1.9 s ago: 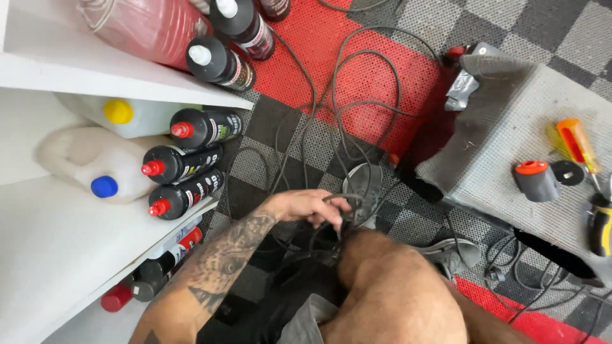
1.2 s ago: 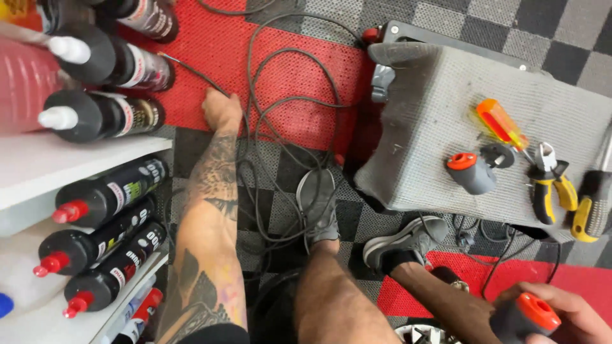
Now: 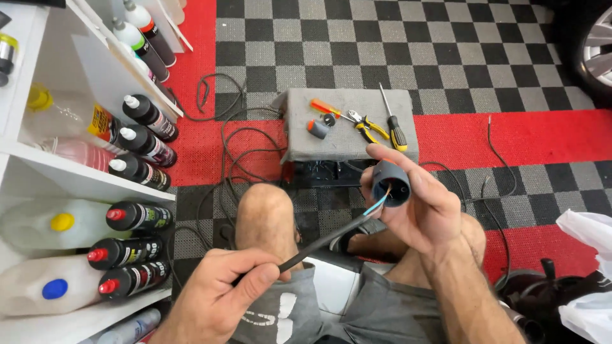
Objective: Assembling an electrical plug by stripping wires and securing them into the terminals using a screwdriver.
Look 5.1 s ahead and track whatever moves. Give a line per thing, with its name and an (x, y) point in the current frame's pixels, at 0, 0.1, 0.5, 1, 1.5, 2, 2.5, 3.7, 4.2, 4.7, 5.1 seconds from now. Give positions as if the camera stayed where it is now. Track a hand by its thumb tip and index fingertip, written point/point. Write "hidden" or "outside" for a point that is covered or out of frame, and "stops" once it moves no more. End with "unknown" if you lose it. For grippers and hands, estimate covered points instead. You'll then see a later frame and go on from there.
gray plug housing with orange cap: (391, 183) (387, 187) (379, 196) (378, 192) (374, 191) (385, 206) (361, 219) (313, 251) (278, 260) (157, 233) (185, 242)
long dark gray power cable: (244, 182) (240, 183) (220, 191) (211, 199) (199, 208) (204, 204) (215, 193) (242, 185) (220, 195) (287, 178) (293, 149)
left hand: (276, 269)/(291, 283) (275, 269)/(289, 286) (270, 255)/(288, 277) (272, 245)/(288, 270) (274, 244)/(292, 268) (278, 249)/(289, 275) (263, 251)/(264, 282) (286, 294)/(281, 242) (302, 255)/(296, 239) (189, 220)/(189, 217) (213, 227)/(214, 224)
right hand: (415, 177)/(372, 149) (412, 183)/(368, 153) (400, 194)/(365, 161) (399, 190)/(366, 160) (393, 194)/(366, 159) (404, 224)/(386, 178) (373, 234)/(387, 212) (328, 276)/(328, 232) (316, 258)/(310, 243) (496, 163)/(503, 156) (365, 214)/(358, 190)

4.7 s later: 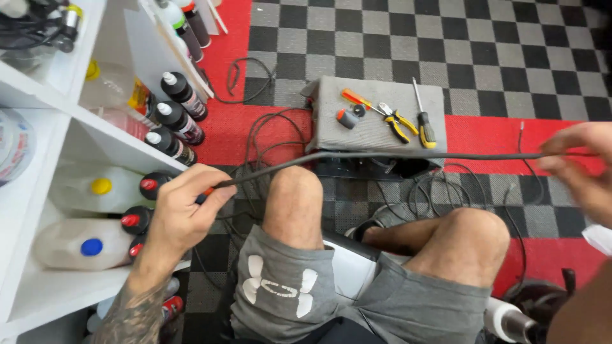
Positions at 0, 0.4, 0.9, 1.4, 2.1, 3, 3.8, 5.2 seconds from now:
gray plug housing with orange cap: (202, 196) (228, 205) (231, 209) (233, 212) (279, 164) (314, 168) (285, 208) (346, 185)
long dark gray power cable: (325, 156) (329, 131) (346, 131) (352, 130) (373, 146) (349, 158) (464, 149) (516, 121)
left hand: (230, 187)/(230, 185) (253, 195)/(254, 193) (249, 205)/(251, 206) (263, 198)/(259, 201) (301, 161)/(305, 159) (348, 172)/(338, 166) (319, 203)/(305, 204) (370, 209)/(340, 201)
right hand: (537, 159)/(546, 153) (390, 203)/(384, 180) (398, 198)/(395, 192) (409, 206)/(413, 201) (459, 161)/(448, 152) (351, 179)/(348, 152) (491, 113)/(457, 136) (445, 166)/(436, 172)

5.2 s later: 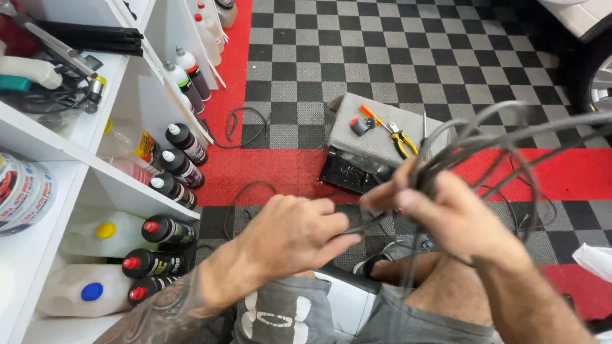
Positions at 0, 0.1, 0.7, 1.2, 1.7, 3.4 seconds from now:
gray plug housing with orange cap: (326, 218) (330, 216) (250, 215) (206, 214) (275, 196) hidden
long dark gray power cable: (459, 158) (425, 181) (470, 187) (522, 215) (421, 216) (590, 224)
left hand: (350, 239)/(324, 233) (354, 225)/(330, 212) (374, 237)/(346, 228) (236, 218)/(224, 223) (305, 210)/(284, 206) (296, 190)/(281, 191)
right hand: (408, 197)/(403, 203) (362, 244)/(367, 237) (425, 204)/(404, 207) (602, 179)/(602, 193) (439, 217)/(449, 228) outside

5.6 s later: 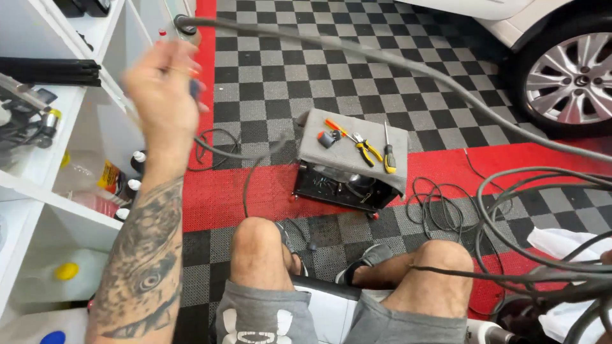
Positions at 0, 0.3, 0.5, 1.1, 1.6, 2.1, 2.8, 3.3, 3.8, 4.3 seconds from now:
gray plug housing with orange cap: (194, 90) (281, 188) (310, 230) (285, 200) (272, 183) (263, 206) (248, 243) (277, 279) (227, 283) (179, 286)
long dark gray power cable: (545, 229) (608, 170) outside (419, 216) (445, 220) (559, 178) (491, 149) (468, 168) (397, 218) (359, 165)
left hand: (184, 51)/(197, 49) (305, 170)/(289, 194) (338, 226)/(307, 235) (401, 191)/(374, 216) (297, 187)/(285, 194) (277, 167)/(271, 168) (286, 201)/(274, 228) (352, 282)/(317, 291) (268, 221)/(245, 228) (203, 231)/(198, 252)

